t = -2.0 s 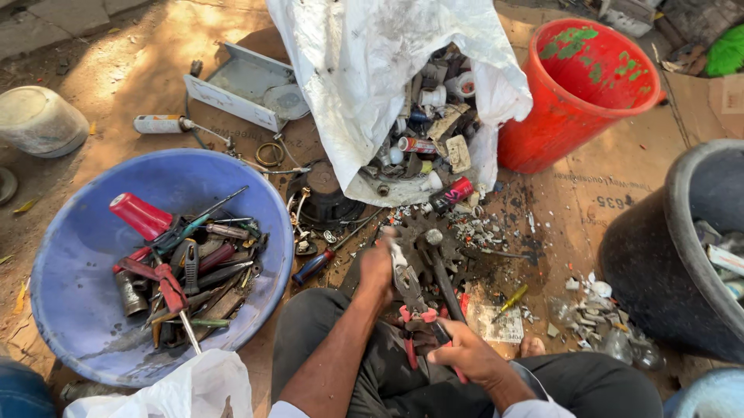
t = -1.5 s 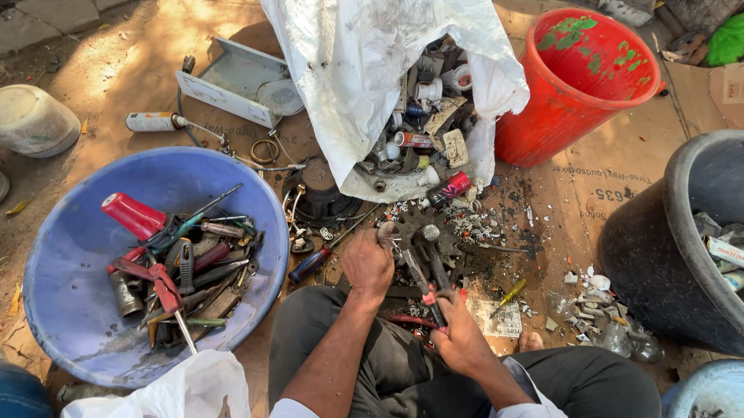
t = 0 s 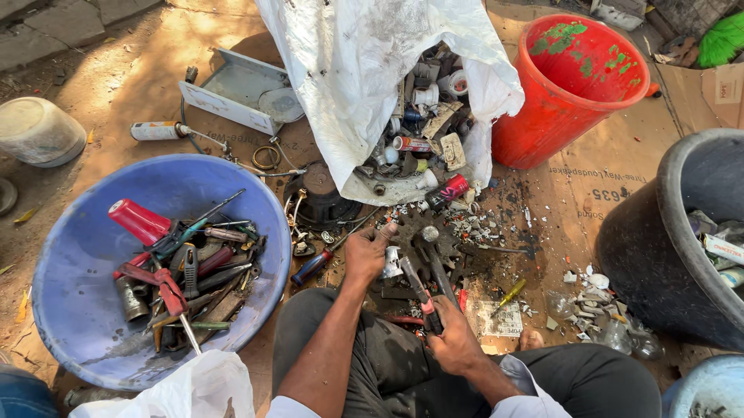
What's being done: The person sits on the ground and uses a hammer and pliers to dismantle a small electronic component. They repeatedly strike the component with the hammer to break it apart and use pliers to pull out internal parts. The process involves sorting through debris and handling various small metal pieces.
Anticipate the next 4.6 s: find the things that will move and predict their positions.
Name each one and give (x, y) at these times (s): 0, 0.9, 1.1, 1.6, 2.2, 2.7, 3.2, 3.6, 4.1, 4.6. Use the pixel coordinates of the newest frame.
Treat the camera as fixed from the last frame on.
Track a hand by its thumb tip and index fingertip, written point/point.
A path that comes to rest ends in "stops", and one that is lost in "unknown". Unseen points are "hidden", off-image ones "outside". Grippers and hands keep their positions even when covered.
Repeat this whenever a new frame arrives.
red-handled pliers: (427, 305) (416, 323) (419, 333) stops
black-handled hammer: (438, 268) (438, 268) (438, 268) (438, 268) (438, 268) (437, 279) (453, 265) (440, 267) (444, 260) (438, 263)
small white electrical component: (391, 261) (373, 229) (395, 240) (416, 290) (419, 295) (387, 257) (397, 252) (402, 247) (403, 248) (393, 240)
left hand: (395, 225)/(381, 252) (371, 224)/(363, 221) (390, 236)/(389, 230) (412, 263)/(417, 265) (413, 277)/(409, 273) (370, 243)/(374, 240) (379, 254)/(378, 235) (380, 249)/(378, 232) (381, 251)/(376, 251) (379, 251)/(373, 250)
right hand: (432, 333)/(425, 305) (426, 348)/(426, 329) (422, 305)/(429, 285) (432, 291)/(427, 288) (435, 292)/(431, 291) (429, 296)/(439, 290) (441, 285)/(445, 289) (434, 290)/(441, 295) (439, 284)/(446, 280) (434, 283)/(436, 292)

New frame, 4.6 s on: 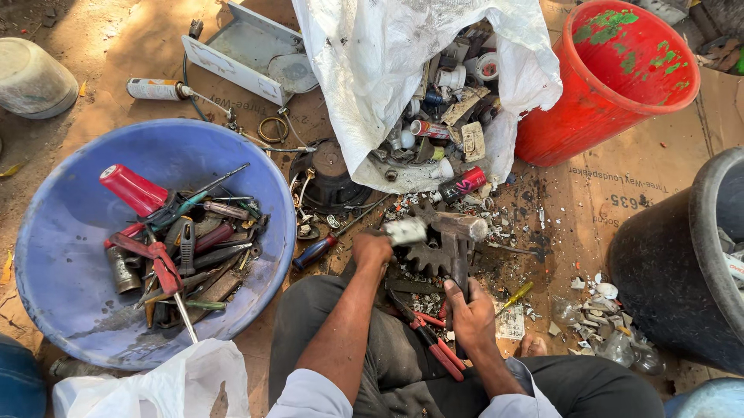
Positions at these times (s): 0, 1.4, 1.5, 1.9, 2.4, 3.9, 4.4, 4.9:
black-handled hammer: (459, 267) (456, 249) (470, 256) (446, 254) (446, 261) (524, 252) (471, 247) (454, 263)
left hand: (390, 240)/(384, 239) (384, 234)/(379, 243) (386, 240)/(381, 244) (386, 238)/(377, 245) (393, 238)/(393, 234) (395, 232)/(392, 231) (393, 242)/(387, 245) (387, 234)/(380, 220)
right hand: (448, 284)/(448, 292) (445, 269)/(457, 273) (458, 280)/(468, 274) (428, 277)/(445, 270) (440, 276)/(453, 279) (499, 275)/(499, 267) (466, 273)/(474, 266) (441, 275)/(453, 281)

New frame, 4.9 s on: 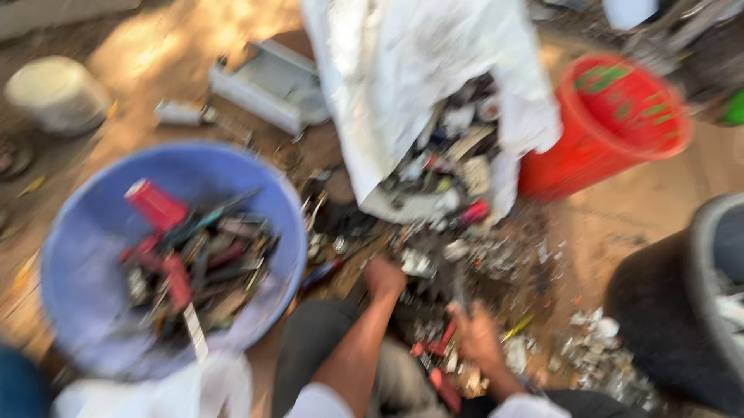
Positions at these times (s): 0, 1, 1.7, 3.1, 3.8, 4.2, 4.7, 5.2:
red-handled pliers: (427, 361) (427, 361) (430, 345) (435, 311) (420, 320) (426, 323) (426, 333) (443, 323)
black-handled hammer: (460, 284) (470, 302) stops
small white electrical component: (417, 264) (450, 312) (419, 259) (425, 254) (415, 255) (423, 265) (426, 272) (404, 271)
left hand: (396, 253)/(389, 238) (450, 294)/(444, 291) (407, 253)/(400, 251) (423, 236)/(411, 245) (414, 239)/(412, 255) (417, 244)/(414, 260) (416, 253)/(430, 264) (405, 246)/(401, 247)
right hand: (447, 296)/(458, 302) (468, 304)/(464, 299) (431, 363)/(440, 361) (441, 347)/(439, 318) (424, 345)/(435, 311) (421, 356)/(424, 319) (416, 374)/(410, 352) (438, 346)/(432, 329)

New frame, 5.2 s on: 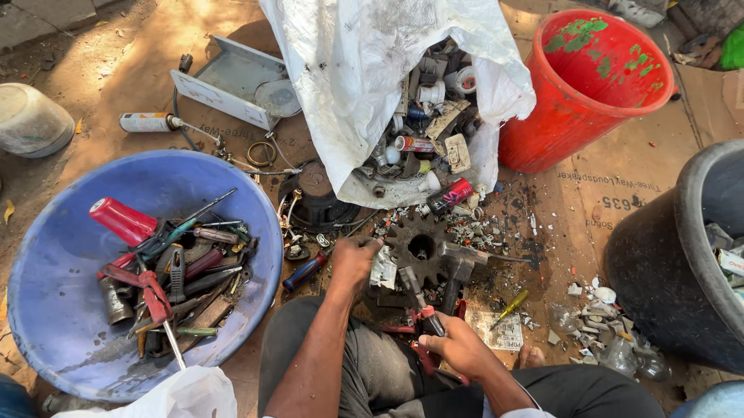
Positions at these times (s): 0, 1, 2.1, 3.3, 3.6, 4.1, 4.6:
red-handled pliers: (424, 315) (422, 311) (407, 316) (427, 301) (426, 297) stops
small white electrical component: (382, 268) (388, 268) (385, 279) (382, 256) (394, 257) (397, 248) (400, 256)
left hand: (380, 242)/(377, 244) (392, 238)/(385, 237) (396, 255)/(379, 259) (369, 240)/(371, 235) (379, 254)/(378, 250) (389, 252)/(381, 255) (395, 254)/(393, 251)
right hand: (422, 339)/(415, 322) (421, 340)/(423, 307) (413, 337)/(409, 315) (418, 325)/(420, 278) (422, 327)/(427, 286) (412, 320)/(410, 300) (416, 325)/(415, 301)

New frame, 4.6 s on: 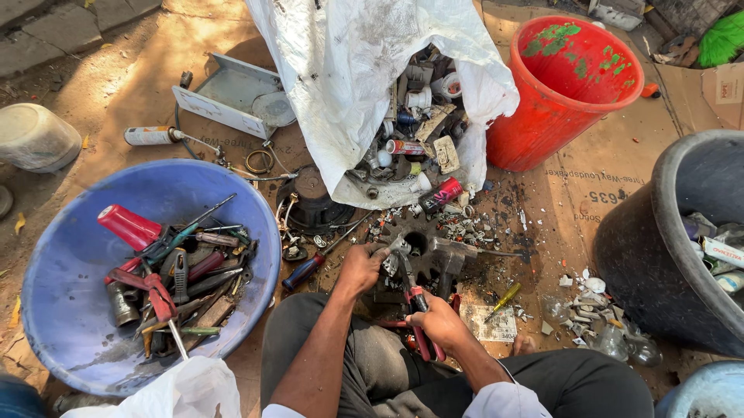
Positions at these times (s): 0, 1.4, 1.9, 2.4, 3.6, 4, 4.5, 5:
red-handled pliers: (414, 294) (448, 357) (447, 356) (441, 331) (395, 333) stops
black-handled hammer: (445, 280) (445, 280) (445, 280) (445, 280) (448, 277) (441, 270) (432, 282) (426, 287)
small white electrical component: (394, 254) (423, 296) (426, 286) (406, 268) (398, 250) (391, 250) stops
left hand: (388, 252)/(387, 250) (412, 313)/(415, 292) (415, 298)/(420, 285) (393, 270)/(389, 265) (388, 278)/(384, 249) (380, 273)/(372, 261) stops
right hand: (411, 320)/(409, 298) (449, 391)/(439, 365) (445, 394)/(437, 369) (434, 356)/(436, 330) (436, 293)/(453, 272) (430, 286)/(445, 262) (419, 292)/(438, 269) (412, 290)/(432, 265)

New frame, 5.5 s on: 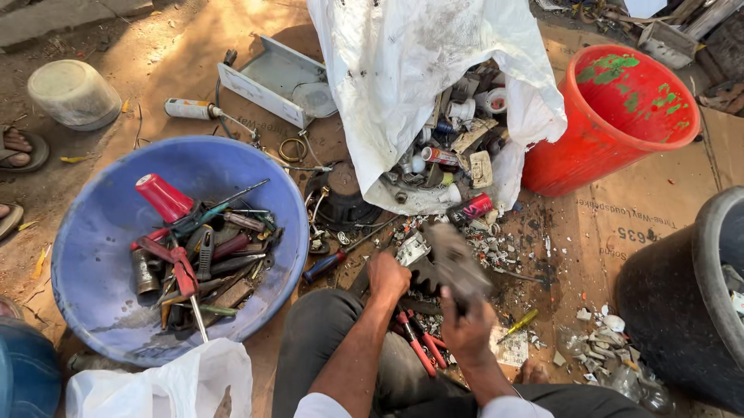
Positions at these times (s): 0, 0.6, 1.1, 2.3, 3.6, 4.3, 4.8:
red-handled pliers: (409, 327) (409, 327) (409, 327) (410, 325) (433, 306) (423, 308) (416, 313)
black-handled hammer: (462, 288) (459, 287) (477, 305) stops
small white electrical component: (413, 248) (411, 242) (440, 290) (421, 263) (413, 256) (408, 258) (405, 259)
left hand: (398, 264)/(392, 252) (397, 247)/(396, 257) (421, 258)/(419, 287) (415, 248)/(407, 256) (403, 244)/(393, 251) (387, 239)/(391, 248) (374, 233)/(383, 263)
right hand: (442, 289)/(458, 272) (446, 298)/(449, 293) (459, 300)/(464, 286) (408, 338)/(421, 331) (425, 333)/(432, 337) (416, 328)/(428, 322) (418, 363)/(414, 332)

